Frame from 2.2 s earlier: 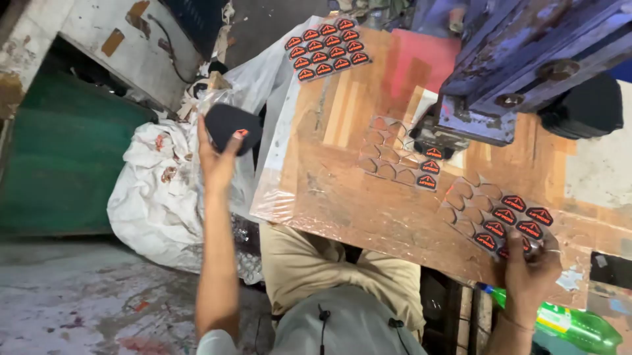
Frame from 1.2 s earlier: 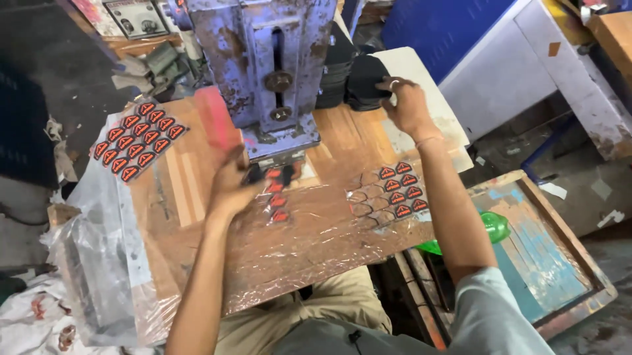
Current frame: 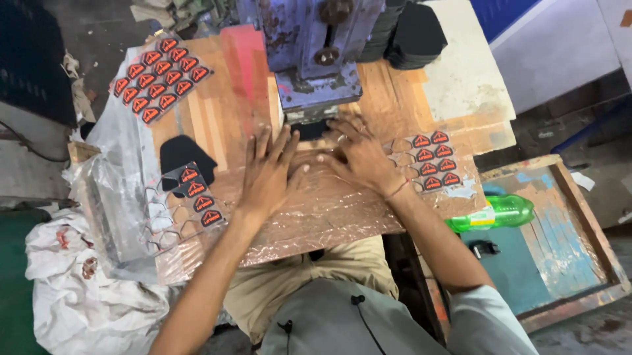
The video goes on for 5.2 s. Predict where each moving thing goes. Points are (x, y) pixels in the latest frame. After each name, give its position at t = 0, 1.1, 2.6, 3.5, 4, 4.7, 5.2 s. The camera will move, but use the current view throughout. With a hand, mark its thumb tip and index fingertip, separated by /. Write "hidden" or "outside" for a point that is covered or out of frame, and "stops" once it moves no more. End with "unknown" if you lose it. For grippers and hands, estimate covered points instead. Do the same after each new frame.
clear sheet with one column of orange logos: (183, 209) (183, 209) (191, 208) (316, 185) (385, 173) (422, 166) (422, 166)
clear sheet with two columns of orange logos: (419, 165) (304, 148) (307, 146) (307, 146) (307, 146) (311, 145) (241, 195)
black fabric patch: (187, 164) (187, 164) (197, 166) (286, 167) (86, 210) hidden hidden
black fabric patch: (310, 126) (312, 125) (312, 125) (312, 125) (312, 125) (312, 123) (227, 153)
left hand: (306, 168)/(295, 132) (298, 167)/(297, 139) (240, 167)/(221, 139) (286, 164)/(286, 161) (78, 216)/(41, 212) (320, 126)/(295, 81) (240, 172)/(206, 144)
right hand: (322, 160)/(323, 141) (340, 145)/(341, 144) (364, 170)/(366, 147) (290, 267)/(282, 261) (433, 154)/(430, 147) (456, 133)/(475, 110) (436, 48)/(434, 34)

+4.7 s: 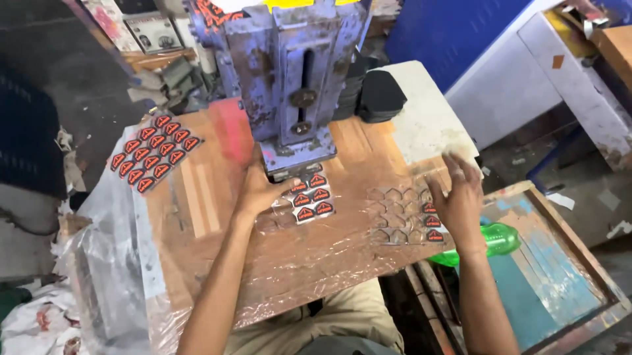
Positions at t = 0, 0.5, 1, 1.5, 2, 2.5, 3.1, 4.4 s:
clear sheet with two columns of orange logos: (294, 199) (229, 254) (210, 267) (202, 268) stops
black fabric patch: (294, 178) (215, 214) (194, 224) (195, 233) stops
black fabric patch: hidden (387, 81) (351, 141) (312, 206) (309, 212) (294, 177) (292, 174) (290, 172)
left hand: (302, 181)/(275, 142) (227, 231)/(194, 207) (212, 237)/(153, 208) (106, 340)/(106, 273) (268, 240)/(263, 231) (292, 206)/(274, 172) (290, 213)/(277, 182) (291, 211)/(278, 184)
right hand: (428, 176)/(441, 154) (400, 101)/(397, 90) unknown

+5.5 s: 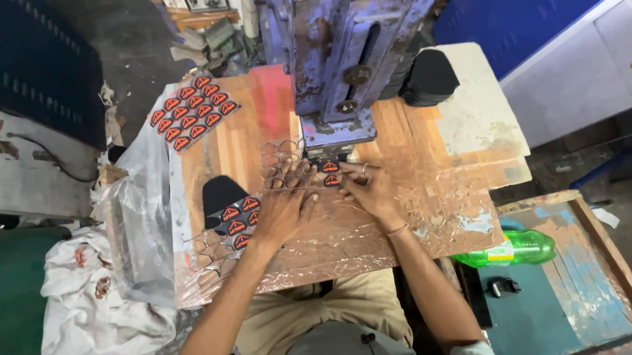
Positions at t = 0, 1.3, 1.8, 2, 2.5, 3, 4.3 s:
clear sheet with two columns of orange logos: (227, 235) (186, 237) (275, 268) (278, 272) (282, 275) (304, 259) (380, 196)
black fabric patch: (225, 200) (165, 206) (277, 211) (282, 212) (290, 215) (293, 214) hidden
left hand: (315, 196)/(311, 165) (180, 217)/(168, 215) (286, 224)/(286, 209) (291, 221)/(290, 210) (295, 217)/(294, 207) (299, 217)/(295, 201) (248, 201)/(221, 173)

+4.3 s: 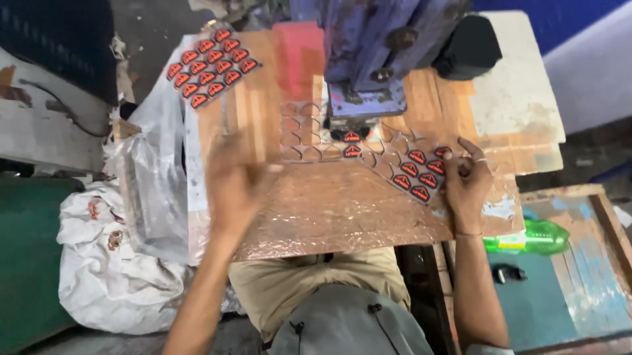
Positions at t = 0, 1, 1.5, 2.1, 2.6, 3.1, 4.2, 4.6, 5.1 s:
clear sheet with one column of orange logos: (321, 131) (274, 168) (258, 195) (246, 193) (240, 195) (252, 187) (223, 192) stops
clear sheet with two columns of orange logos: (410, 168) hidden hidden (416, 175) (416, 175) (416, 175) (416, 175) (480, 185) (336, 158)
black fabric patch: (350, 131) (284, 138) (267, 169) (255, 164) (249, 163) (263, 160) (242, 160) stops
black fabric patch: hidden hidden hidden (362, 149) (365, 149) (362, 166) (342, 119) stops
left hand: (263, 164)/(238, 131) (292, 156)/(273, 121) (270, 186)/(248, 141) (255, 174)/(242, 140) (253, 172)/(227, 134) (257, 171)/(244, 136) (332, 161)/(329, 127) (329, 162)/(326, 130) (327, 169)/(331, 130)

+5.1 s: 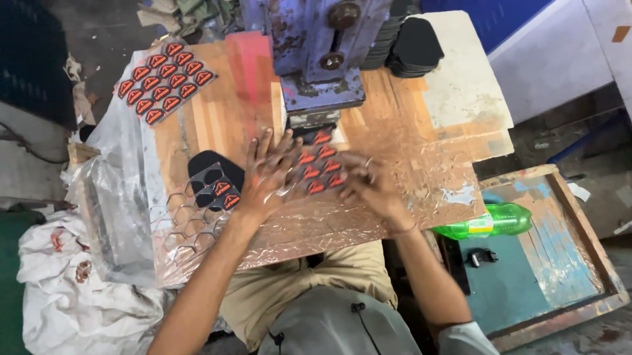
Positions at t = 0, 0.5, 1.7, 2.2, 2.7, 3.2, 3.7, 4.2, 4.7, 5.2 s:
clear sheet with one column of orange logos: (200, 214) (200, 214) (200, 214) (200, 214) (200, 214) (200, 214) (200, 214) (208, 212) (258, 234) (269, 221)
clear sheet with two columns of orange logos: (304, 168) (310, 142) (312, 196) (316, 194) (308, 144) (306, 142) (304, 142) (297, 140) stops
black fabric patch: (215, 178) (215, 178) (215, 178) (215, 178) (215, 178) (215, 178) (215, 178) (215, 183) (274, 195) (283, 180)
left hand: (301, 178)/(300, 141) (305, 175)/(297, 142) (299, 181)/(296, 141) (293, 179)/(297, 142) (305, 175)/(300, 143) (300, 170)/(296, 139) (300, 172)/(296, 140) (220, 185)/(171, 154) (275, 202)/(266, 175) (289, 171)/(291, 158)
right hand: (344, 176)/(338, 155) (357, 159)/(353, 145) (332, 174)/(326, 159) (354, 196)/(349, 187) (343, 158)/(344, 130) (342, 153)/(343, 121) (341, 153)/(344, 120) (380, 181)/(378, 166) (304, 198)/(300, 178) (289, 191)/(292, 182)

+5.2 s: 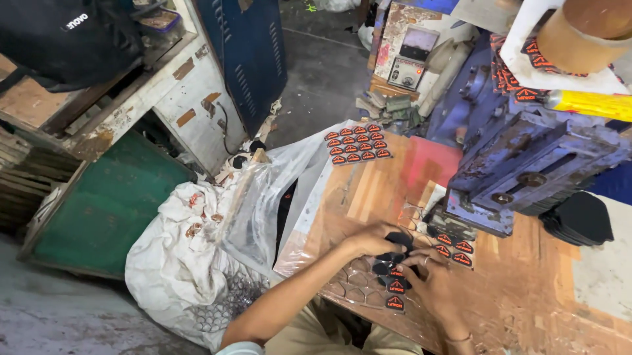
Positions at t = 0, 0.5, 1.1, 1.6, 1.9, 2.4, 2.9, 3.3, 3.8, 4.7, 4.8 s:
clear sheet with one column of orange logos: (369, 281) (421, 295) (491, 313) (525, 329) (525, 329) (525, 329) (525, 329) (529, 321) (452, 271) (424, 213) (423, 213)
clear sheet with two columns of orange logos: (436, 234) (436, 234) (436, 234) (430, 232) (425, 234) (338, 221) (331, 221) stops
black fabric patch: (445, 229) (445, 229) (445, 229) (437, 229) (427, 232) (344, 202) (338, 204) stops
black fabric patch: hidden hidden hidden (573, 217) (567, 212) (434, 270) (440, 235) stops
left hand: (403, 252)/(409, 244) (392, 247)/(401, 224) (356, 218)/(343, 189) (418, 240)/(433, 234) (406, 248)/(429, 243) (351, 255)/(354, 226) (420, 260)/(425, 227) stops
right hand: (402, 268)/(407, 262) (441, 323)/(442, 318) (528, 315)/(545, 297) (562, 258)/(595, 241) (568, 239)/(574, 226) (418, 322)/(443, 289) (436, 265)/(453, 241) (482, 299)/(506, 293) (483, 303)/(487, 284) (449, 247)/(452, 242) (449, 247)/(451, 241)

